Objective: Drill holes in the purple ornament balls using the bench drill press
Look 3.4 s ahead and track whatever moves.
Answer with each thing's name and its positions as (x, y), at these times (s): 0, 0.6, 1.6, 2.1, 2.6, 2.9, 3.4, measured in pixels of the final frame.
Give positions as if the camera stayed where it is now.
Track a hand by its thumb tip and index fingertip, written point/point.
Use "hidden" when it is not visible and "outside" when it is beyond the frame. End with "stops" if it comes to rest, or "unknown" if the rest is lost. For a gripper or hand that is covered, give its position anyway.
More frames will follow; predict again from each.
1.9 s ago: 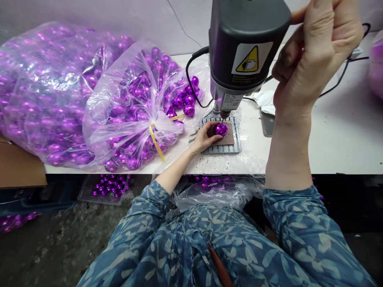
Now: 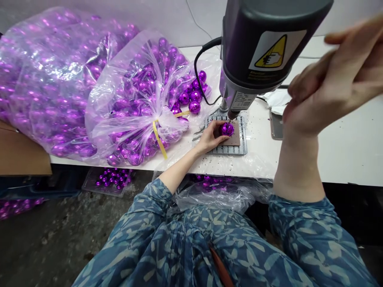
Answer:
shiny purple ornament ball: (227, 129) (221, 190) hidden hidden hidden hidden hidden
shiny purple ornament ball: (194, 107) (194, 107) (193, 111) (204, 122) (221, 125) (224, 125) (227, 129)
drill press feed lever with red grip: (311, 83) (317, 59) (322, 56) (319, 57) stops
left hand: (230, 137)/(226, 123) (220, 201)/(224, 191) (198, 112)/(198, 105) (202, 118)/(201, 118) (224, 128)/(215, 122) (227, 130)/(218, 122) (231, 138)/(226, 123)
right hand: (381, 24)/(319, 48) outside/(332, 9) outside/(330, 9) outside/(327, 10) outside/(333, 13) outside/(327, 10) outside/(323, 10)

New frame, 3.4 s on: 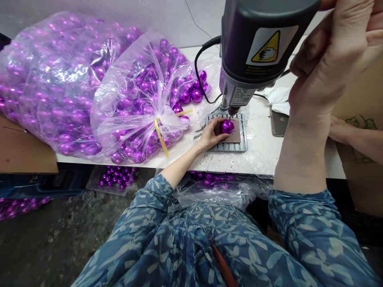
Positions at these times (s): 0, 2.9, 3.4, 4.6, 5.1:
shiny purple ornament ball: (196, 95) hidden (197, 101) (222, 121) (227, 126)
right hand: outside/(315, 7) outside/(319, 9) outside/(323, 13) outside/(319, 5) outside/(313, 16)

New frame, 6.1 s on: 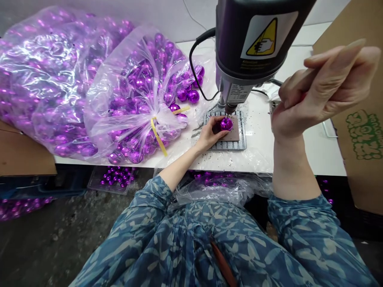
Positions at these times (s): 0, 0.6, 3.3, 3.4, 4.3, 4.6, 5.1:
shiny purple ornament ball: (193, 96) (193, 96) (205, 119) (208, 119) (226, 125) stops
drill press feed lever with red grip: (302, 89) (292, 104) hidden (315, 45) (314, 47) (314, 58) (299, 93)
left hand: (228, 131)/(225, 118) (229, 131)/(225, 118) (200, 115)/(205, 116) (206, 116)/(208, 114) (229, 132)/(226, 118) stops
right hand: (344, 56)/(304, 71) (329, 91)/(296, 95) unknown

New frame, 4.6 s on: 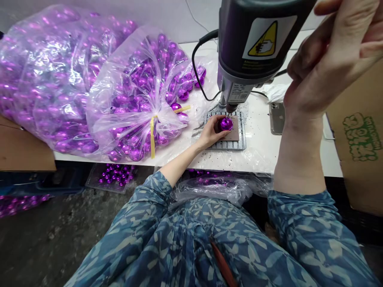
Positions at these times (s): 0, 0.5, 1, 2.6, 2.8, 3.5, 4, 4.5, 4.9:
shiny purple ornament ball: (176, 108) (176, 108) (176, 108) hidden (176, 103) (200, 103) (217, 118) (225, 121) (226, 123)
drill press feed lever with red grip: (312, 59) (297, 92) (290, 103) (311, 47) (312, 49) (314, 46) (313, 48) stops
left hand: (230, 132)/(226, 118) (230, 132)/(225, 118) (230, 131)/(226, 118) (186, 100)/(190, 99) (187, 104)/(189, 102) (198, 96)/(198, 92) (218, 117)/(215, 111) (227, 125)/(224, 114) (230, 131)/(225, 118)
right hand: outside/(318, 15) (338, 62)/(297, 76) (321, 92)/(290, 96) outside outside outside/(321, 1) outside/(322, 1) outside/(322, 6) outside/(324, 8)

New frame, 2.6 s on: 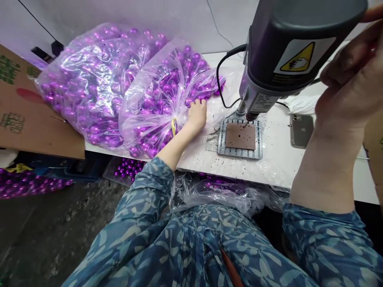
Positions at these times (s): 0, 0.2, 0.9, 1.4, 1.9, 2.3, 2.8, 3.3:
shiny purple ornament ball: hidden (195, 109) (220, 111) (235, 127) (244, 130) stops
drill press feed lever with red grip: (344, 65) (345, 67) (348, 65) (347, 68) (346, 68) (347, 69) (336, 97) (320, 114)
left hand: (204, 107)/(208, 106) (204, 110)/(206, 109) (218, 104)/(217, 100) (235, 125)/(232, 119) (244, 134)/(241, 123) (246, 140)/(241, 127) stops
right hand: outside/(362, 21) outside/(362, 24) outside/(358, 25) outside/(358, 25) outside/(359, 30) outside/(361, 32) outside/(335, 78) (367, 96)/(320, 104)

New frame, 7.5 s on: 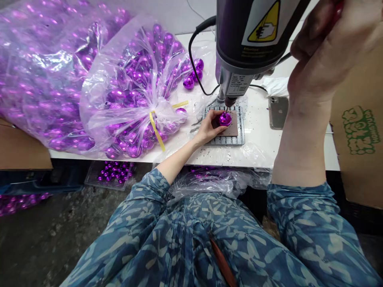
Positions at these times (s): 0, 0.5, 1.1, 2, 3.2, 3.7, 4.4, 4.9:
shiny purple ornament ball: (189, 83) (189, 83) (189, 83) (189, 83) (195, 78) (190, 108) (218, 116) (223, 115)
drill press feed lever with red grip: (316, 35) (298, 79) (290, 97) (322, 33) (325, 17) (317, 26) (320, 31) (324, 31)
left hand: (229, 127)/(223, 113) (229, 127)/(224, 113) (228, 128)/(224, 113) (228, 125)/(219, 114) (199, 84)/(200, 75) (189, 100)/(192, 103) (219, 116)/(216, 107) (222, 122)/(220, 110)
right hand: outside (342, 44)/(310, 49) (315, 91)/(300, 86) unknown

